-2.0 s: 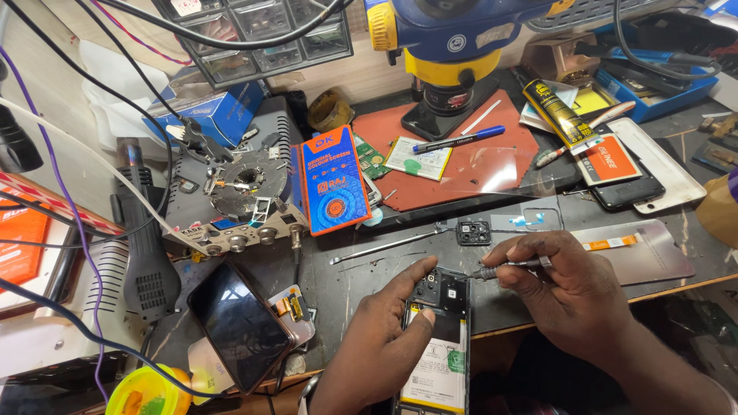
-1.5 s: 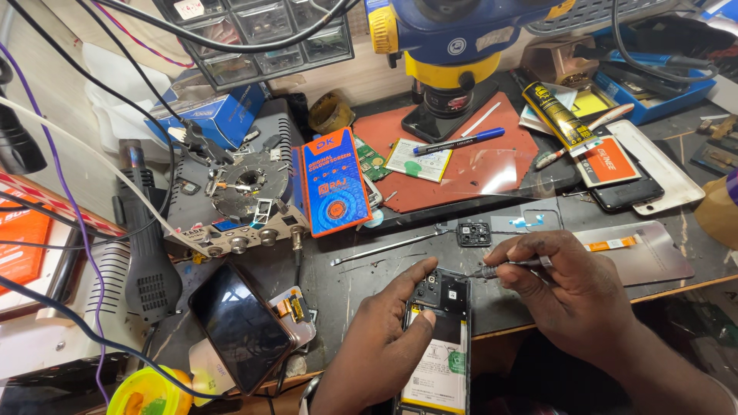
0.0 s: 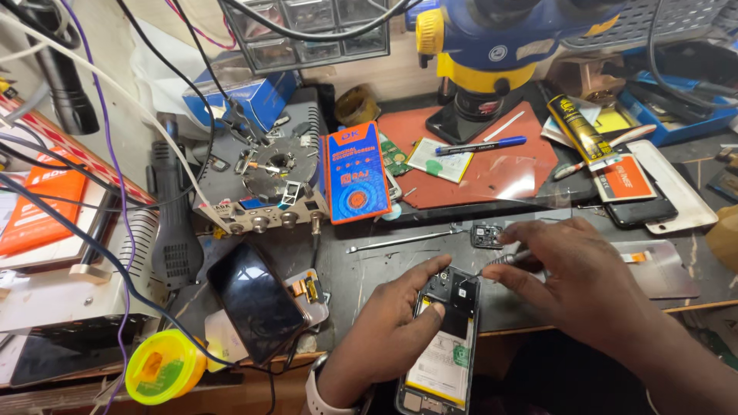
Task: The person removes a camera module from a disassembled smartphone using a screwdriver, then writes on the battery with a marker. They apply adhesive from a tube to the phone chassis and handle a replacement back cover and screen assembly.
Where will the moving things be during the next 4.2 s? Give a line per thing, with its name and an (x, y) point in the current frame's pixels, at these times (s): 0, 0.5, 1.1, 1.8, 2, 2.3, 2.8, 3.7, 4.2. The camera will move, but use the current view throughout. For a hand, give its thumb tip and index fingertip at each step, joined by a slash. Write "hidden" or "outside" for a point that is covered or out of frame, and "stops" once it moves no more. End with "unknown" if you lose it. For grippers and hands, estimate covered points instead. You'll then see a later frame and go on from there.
opened smartphone with exposed battery: (443, 342) (461, 344) (436, 309) (422, 310) (418, 309) (420, 309) (416, 308) (364, 300) (439, 288)
precision screwdriver: (510, 259) (521, 255) (510, 222) (534, 239) (537, 242) (553, 269) (665, 291) (652, 282) (576, 235)
small black camera module cover: (487, 235) (487, 235) (495, 225) (508, 253) (507, 288) stops
screen assembly with orange flex cable: (648, 269) (648, 269) (648, 269) (648, 269) (648, 269) (648, 269) (632, 262) (624, 271) (640, 263)
left hand: (437, 311)/(447, 258) (453, 310)/(461, 259) (421, 279)/(417, 230) (404, 278)/(397, 230) (400, 278)/(392, 231) (401, 278)/(393, 230) (396, 279)/(388, 231) (348, 272)/(357, 220) (421, 288)/(391, 221)
right hand: (493, 280)/(501, 238) (517, 279)/(520, 223) (502, 245)/(518, 222) (511, 258)/(526, 231) (520, 262)/(525, 226) (540, 291)/(535, 244) (644, 319)/(638, 284) (629, 324)/(624, 261) (590, 246)/(580, 225)

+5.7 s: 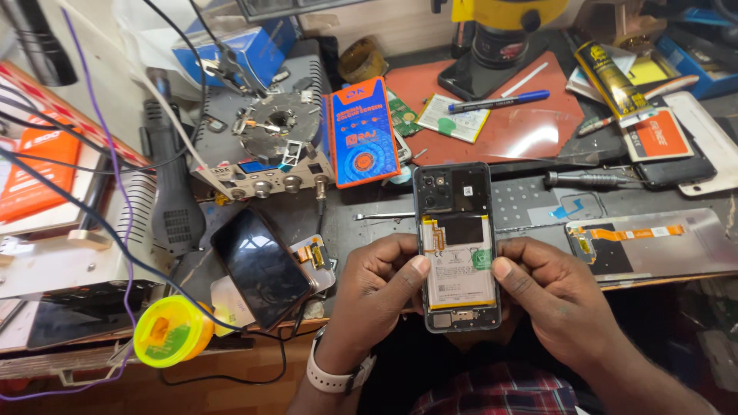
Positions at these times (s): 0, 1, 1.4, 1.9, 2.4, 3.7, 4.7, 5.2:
opened smartphone with exposed battery: (457, 247) (447, 286) (411, 263) (413, 262) (406, 263) (432, 257) (409, 232) (409, 237)
blue marker pen: (497, 103) (497, 103) (497, 103) (497, 103) (497, 103) (483, 238) (513, 278) (511, 289)
blue marker cap: (533, 97) (533, 97) (533, 97) (533, 97) (533, 97) (423, 263) (396, 254) (401, 263)
left hand: (422, 262)/(438, 256) (407, 248)/(424, 274) (367, 225)/(392, 240) (404, 259)/(398, 224) (399, 260)/(394, 228) (436, 269)/(440, 254) (418, 249)/(417, 243) (420, 262)/(416, 252)
right hand: (501, 266)/(477, 264) (489, 258)/(475, 280) (505, 281)/(482, 268) unknown

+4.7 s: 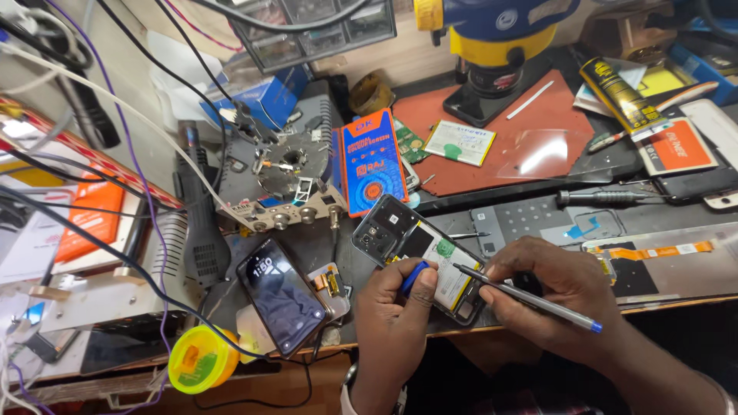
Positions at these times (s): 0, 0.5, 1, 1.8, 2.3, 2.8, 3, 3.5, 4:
left hand: (434, 273)/(433, 266) (437, 285)/(433, 276) stops
right hand: (494, 296)/(500, 279) (493, 312)/(498, 294) (488, 312)/(494, 296) (487, 311)/(493, 294) (486, 304)/(495, 289) (487, 300)/(496, 286) (487, 299)/(495, 285) (490, 292)/(499, 279) (488, 301)/(496, 288)

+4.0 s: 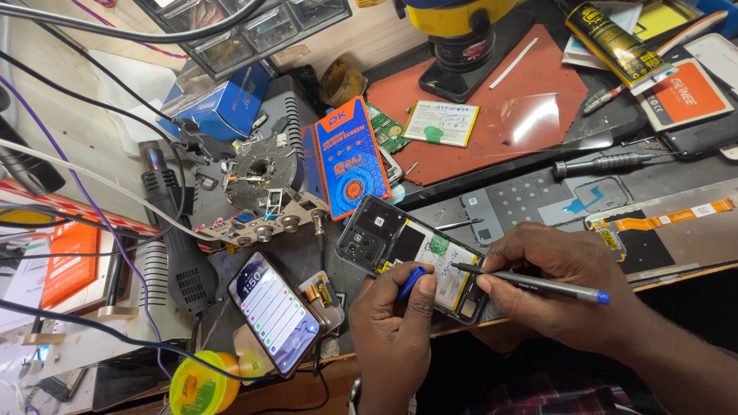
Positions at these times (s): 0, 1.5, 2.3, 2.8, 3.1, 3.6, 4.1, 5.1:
opened smartphone with exposed battery: (417, 254) (417, 253) (417, 254) (418, 253) (424, 252) (432, 253) (407, 237) (418, 242)
blue marker pen: (534, 282) (538, 281) (540, 284) (548, 283) (538, 267) (491, 237) (437, 223) (522, 110)
blue marker cap: (411, 284) (411, 283) (411, 283) (412, 283) (424, 284) (426, 277) (399, 267) (511, 67)
left hand: (429, 280)/(429, 271) (430, 279)/(430, 270) (430, 280)/(430, 270) (432, 281)/(431, 270) (443, 286)/(437, 270) (444, 282)/(441, 265) (416, 265)/(422, 250) (418, 259)/(422, 245)
right hand: (490, 288)/(497, 273) (493, 285)/(504, 272) (494, 287)/(505, 274) (497, 283)/(507, 270) (503, 288)/(499, 262) (461, 269)/(463, 248) (414, 255)/(422, 244) (668, 276)/(655, 199)

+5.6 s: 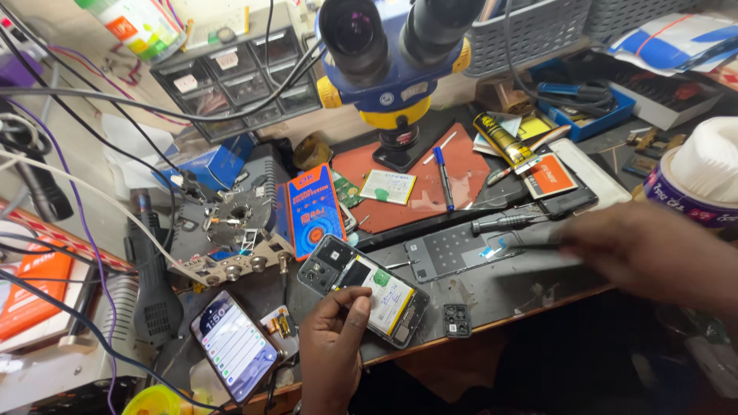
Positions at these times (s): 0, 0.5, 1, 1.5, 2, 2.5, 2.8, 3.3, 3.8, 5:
opened smartphone with exposed battery: (364, 288) (368, 293) (367, 288) (365, 286) (383, 306) (400, 319) (400, 317) (392, 303) (398, 321) (397, 310)
precision screwdriver: (505, 221) (505, 221) (494, 223) (496, 241) stops
small black camera module cover: (457, 319) (457, 319) (457, 319) (454, 325) (436, 271) (381, 273) (396, 244) (454, 243) (383, 279) (382, 265)
screen assembly with orange flex cable: (553, 239) (484, 176) stops
left hand: (363, 302)/(368, 292) (365, 304)/(371, 294) (366, 302)/(374, 292) (362, 300)/(370, 290) (374, 309)/(329, 250) (391, 318)/(353, 251) (392, 318)/(354, 251) (380, 304)/(335, 257) (381, 311)/(353, 253) (377, 298)/(361, 259)
right hand: (569, 257)/(551, 238) (488, 227)/(493, 214) (522, 306)/(514, 258) (479, 363)/(462, 311) (458, 267)/(447, 246) (411, 262)/(402, 251) (428, 231)/(424, 224) (482, 232)/(480, 223) (417, 268)/(408, 256) (411, 258)/(402, 246)

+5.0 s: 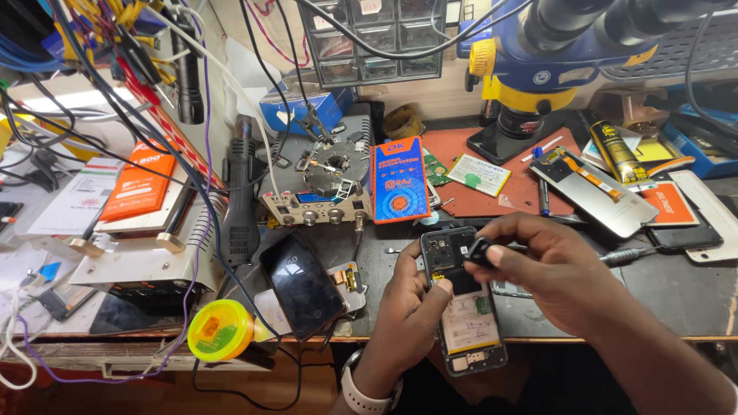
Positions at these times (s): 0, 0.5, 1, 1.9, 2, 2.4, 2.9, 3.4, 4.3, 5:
opened smartphone with exposed battery: (462, 300) (466, 303) (461, 305) (447, 309) (448, 309) (443, 310) (452, 318) (461, 314) (460, 312) (467, 318)
small black camera module cover: (479, 250) (444, 255) (438, 253) (422, 254) (422, 255) (418, 253) (426, 257) (440, 255) (444, 253) (457, 258)
black and yellow adhesive tube: (618, 152) (618, 152) (618, 152) (618, 152) (618, 152) (608, 144) (586, 231) (524, 299) (605, 261) (526, 231)
left hand: (446, 283)/(434, 241) (446, 285)/(434, 245) (436, 269)/(440, 263) (424, 264)/(425, 244) (426, 267)/(424, 243) (423, 266)/(431, 252) (440, 280)/(450, 274) (463, 279)/(455, 293) (453, 266)/(451, 297) (470, 278)/(456, 301)
right hand: (494, 252)/(483, 238) (451, 255)/(452, 247) (447, 257)/(471, 249) (605, 245)/(622, 224) (612, 252)/(621, 231) (605, 164)/(644, 153) (588, 258)/(583, 231) (527, 323)/(507, 284) (599, 285)/(579, 240) (531, 246)/(536, 218)

